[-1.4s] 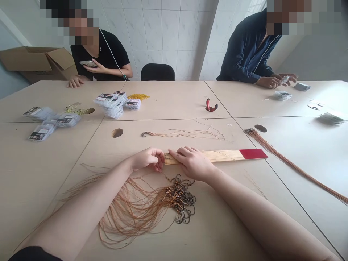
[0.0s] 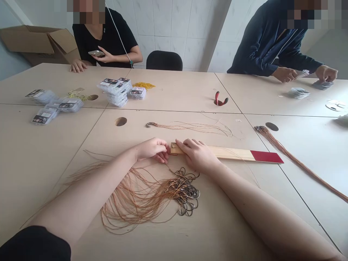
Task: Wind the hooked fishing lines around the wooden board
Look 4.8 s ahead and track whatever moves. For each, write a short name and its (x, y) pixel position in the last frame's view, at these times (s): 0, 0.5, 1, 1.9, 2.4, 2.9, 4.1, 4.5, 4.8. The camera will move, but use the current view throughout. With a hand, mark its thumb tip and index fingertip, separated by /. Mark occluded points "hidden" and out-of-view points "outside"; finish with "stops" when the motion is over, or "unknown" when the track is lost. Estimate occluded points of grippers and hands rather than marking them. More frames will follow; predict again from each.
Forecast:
right hand: (188, 152)/(177, 141) (188, 154)/(175, 142) (187, 154)/(174, 144) (184, 156)/(174, 145) (180, 161)/(174, 146) stops

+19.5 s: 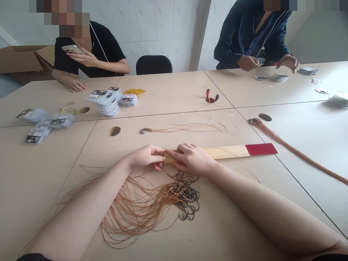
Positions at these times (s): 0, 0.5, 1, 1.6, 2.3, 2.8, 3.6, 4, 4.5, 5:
right hand: (175, 164)/(167, 151) (174, 165)/(167, 151) (174, 165)/(167, 151) (174, 165)/(167, 152) (174, 165)/(166, 151) (175, 164)/(168, 149) (178, 159)/(173, 155) stops

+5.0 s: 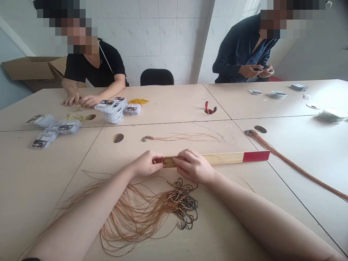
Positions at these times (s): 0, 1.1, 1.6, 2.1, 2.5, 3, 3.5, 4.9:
single fishing hook with orange line: (217, 157) (217, 164) stops
right hand: (179, 165)/(174, 162) (180, 165)/(180, 168) (179, 166)/(179, 167) (179, 165)/(178, 167) (178, 166)/(179, 169) (178, 167)/(180, 171) (177, 166)/(179, 168) (177, 167)/(174, 167)

